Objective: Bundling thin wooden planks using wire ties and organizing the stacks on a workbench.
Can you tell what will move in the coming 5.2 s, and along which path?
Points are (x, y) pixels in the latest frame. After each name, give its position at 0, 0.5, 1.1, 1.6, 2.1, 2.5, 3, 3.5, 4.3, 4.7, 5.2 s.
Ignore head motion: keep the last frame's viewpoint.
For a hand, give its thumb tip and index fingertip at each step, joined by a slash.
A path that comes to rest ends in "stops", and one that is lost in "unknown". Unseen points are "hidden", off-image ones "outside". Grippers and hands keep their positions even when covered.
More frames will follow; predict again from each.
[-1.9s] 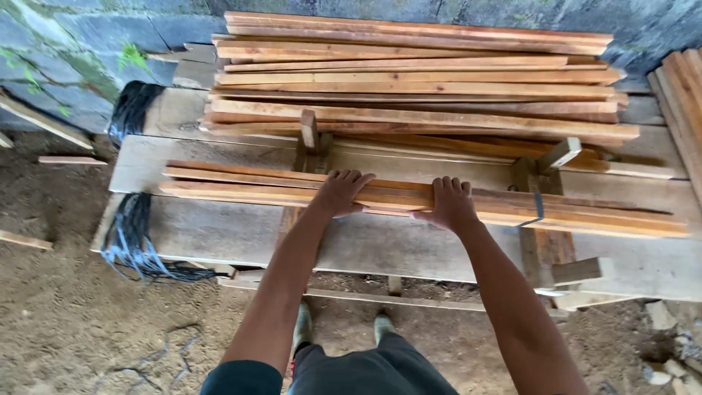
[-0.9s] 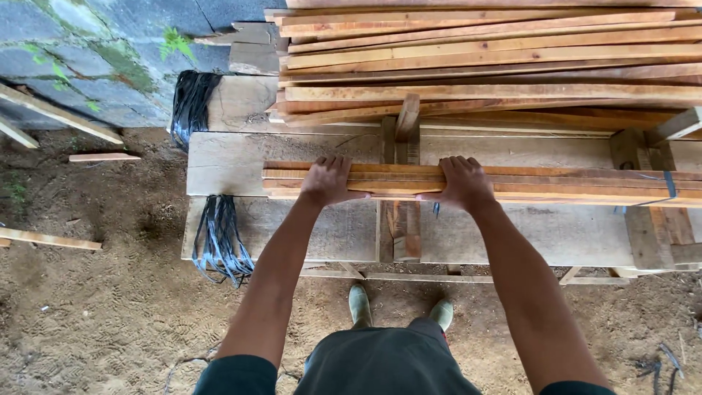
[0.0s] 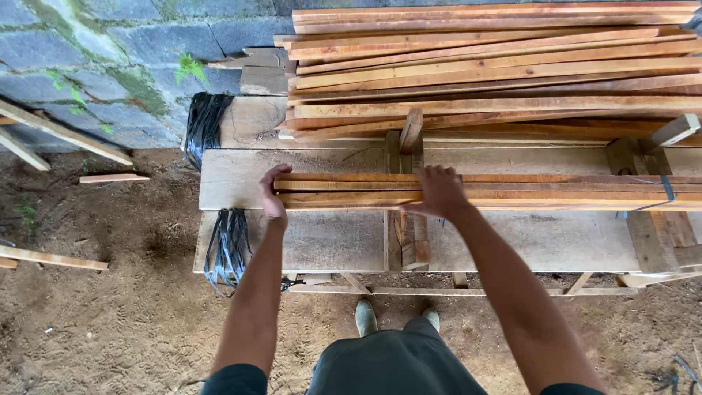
left hand: (268, 171)/(285, 161) (268, 184)/(278, 168) (265, 189)/(272, 184) (267, 180)/(275, 177) (343, 170)/(336, 169) (341, 170)/(333, 171) (455, 196)/(422, 173) (471, 210)/(475, 177) (477, 206)/(480, 171) (483, 208)/(485, 170) (478, 211)/(482, 174)
right hand: (401, 210)/(417, 174) (345, 205)/(365, 174) (341, 205)/(366, 175) (346, 201)/(363, 171) (354, 204)/(366, 168) (454, 204)/(456, 168) (479, 202)/(496, 175) (540, 209)/(537, 177) (584, 202)/(609, 175) (583, 201)/(605, 174) (580, 207)/(603, 179)

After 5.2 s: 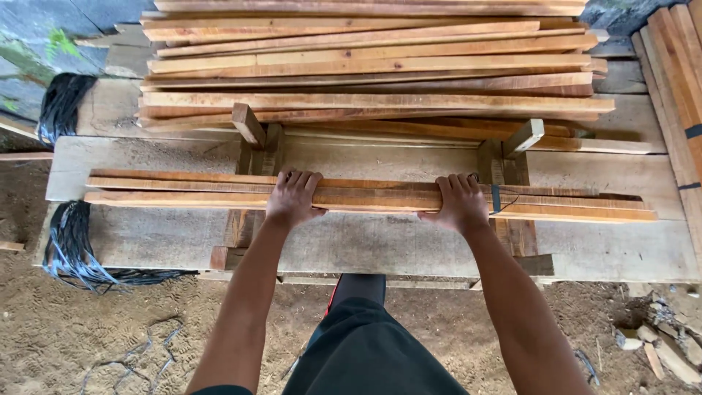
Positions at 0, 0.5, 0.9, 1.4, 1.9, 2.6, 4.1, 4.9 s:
left hand: (322, 213)/(319, 176) (340, 210)/(318, 163) (337, 209)/(324, 170) (338, 208)/(313, 179) (336, 220)/(310, 189) (337, 212)/(316, 186) (319, 183)/(320, 161) (330, 208)/(322, 172)
right hand: (421, 212)/(440, 184) (419, 211)/(442, 181) (419, 210)/(441, 175) (421, 210)/(446, 184) (422, 225)/(445, 198) (422, 213)/(439, 188) (448, 192)/(462, 165) (454, 208)/(461, 170)

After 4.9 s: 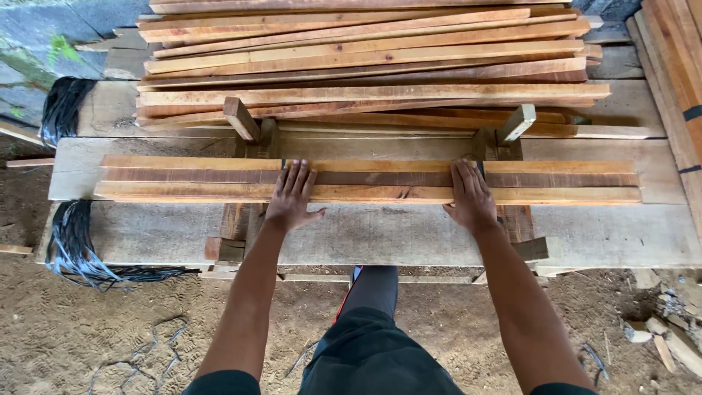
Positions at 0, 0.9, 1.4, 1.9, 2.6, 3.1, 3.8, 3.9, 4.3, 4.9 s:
bundle of thin wooden planks tied with two black ties: (369, 181) (369, 166) (366, 149) (370, 151) (364, 143) (369, 145) (369, 147) (374, 151) (373, 151) (369, 149)
left hand: (323, 204)/(315, 169) (295, 186)/(308, 152) (321, 170)/(314, 124) (349, 170)/(353, 131) (336, 167)/(337, 131) (335, 166)/(336, 130) (334, 166)/(336, 131) (335, 165)/(336, 131) (336, 167)/(337, 132) (339, 169)/(337, 137)
right hand: (448, 203)/(452, 164) (457, 186)/(450, 151) (432, 176)/(451, 122) (380, 181)/(377, 128) (415, 161)/(437, 129) (421, 159)/(438, 127) (416, 161)/(436, 131) (418, 160)/(436, 130) (426, 154)/(435, 130) (422, 165)/(440, 135)

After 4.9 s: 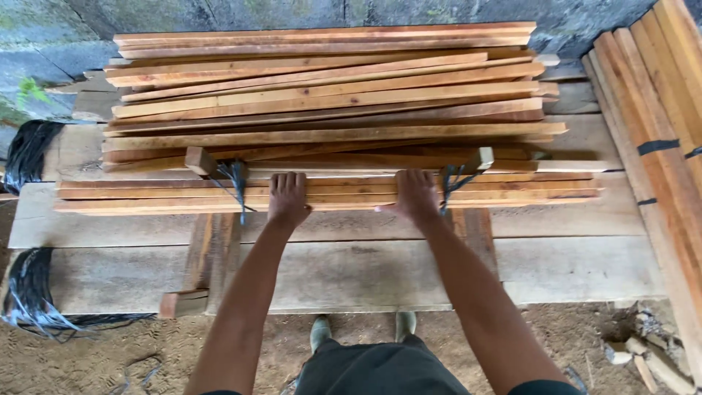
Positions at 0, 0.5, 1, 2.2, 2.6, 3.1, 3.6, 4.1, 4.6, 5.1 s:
bundle of thin wooden planks tied with two black ties: (332, 193) (343, 195) (340, 198) (340, 199) (346, 194) (334, 197) (323, 197) (326, 206) (330, 227) (332, 212)
left hand: (306, 212)/(301, 181) (402, 215)/(401, 180) (417, 214)/(412, 182) (409, 215)/(413, 179) (305, 213)/(310, 174) (299, 216)/(280, 180) (321, 213)/(301, 184) (323, 220)/(301, 190) (320, 233)/(302, 211) (318, 205)/(304, 192)
right hand: (385, 207)/(400, 179) (417, 215)/(415, 174) (525, 212)/(537, 175) (525, 171)/(542, 162) (444, 169)/(464, 140) (368, 209)/(381, 178) (368, 210)/(384, 182) (365, 219)/(386, 192) (362, 231)/(384, 210) (367, 203)/(387, 194)

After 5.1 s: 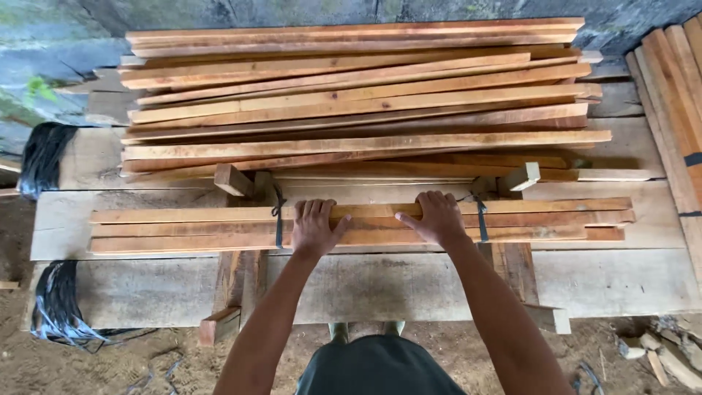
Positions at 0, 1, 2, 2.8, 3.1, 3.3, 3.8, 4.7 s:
bundle of thin wooden planks tied with two black ties: (364, 225) (365, 216) (369, 216) (374, 228) (404, 180) (422, 194) (499, 269) (699, 326)
left hand: (349, 218)/(334, 203) (338, 213)/(321, 189) (317, 221)/(317, 234) (318, 235)/(323, 239) (301, 194)/(307, 178) (320, 181)/(326, 163) (431, 213)/(413, 201) (656, 251)/(590, 228)
right hand: (401, 216)/(422, 205) (403, 214)/(417, 188) (377, 186)/(394, 194) (411, 230)/(431, 214) (447, 224)/(486, 148) (463, 244)/(517, 180) (518, 325)/(578, 337) outside

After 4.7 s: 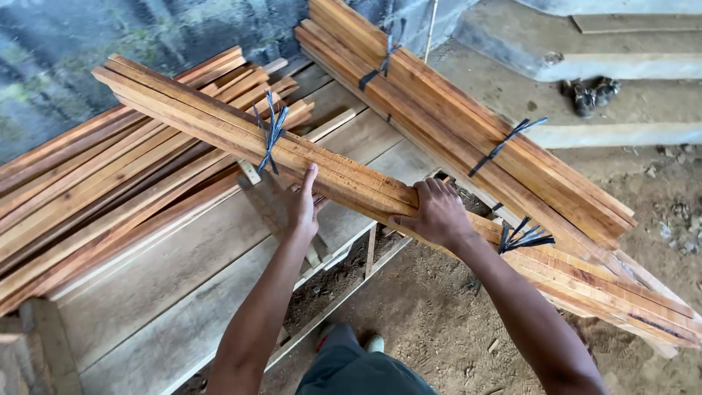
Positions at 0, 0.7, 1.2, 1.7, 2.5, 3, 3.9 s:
bundle of thin wooden planks tied with two black ties: (373, 195) (432, 132) (446, 121) (456, 108) (448, 92) (454, 91) (449, 98)
left hand: (313, 168)/(295, 179) (379, 116)/(371, 133) (400, 110)/(391, 125) (419, 101)/(393, 108) (408, 97)/(382, 95) (417, 103)/(389, 96) (439, 125)/(435, 112)
right hand: (391, 221)/(416, 194) (433, 172)/(460, 154) (446, 163)/(475, 150) (448, 153)/(472, 133) (439, 142)/(461, 123) (438, 132)/(461, 103) (446, 120)/(461, 111)

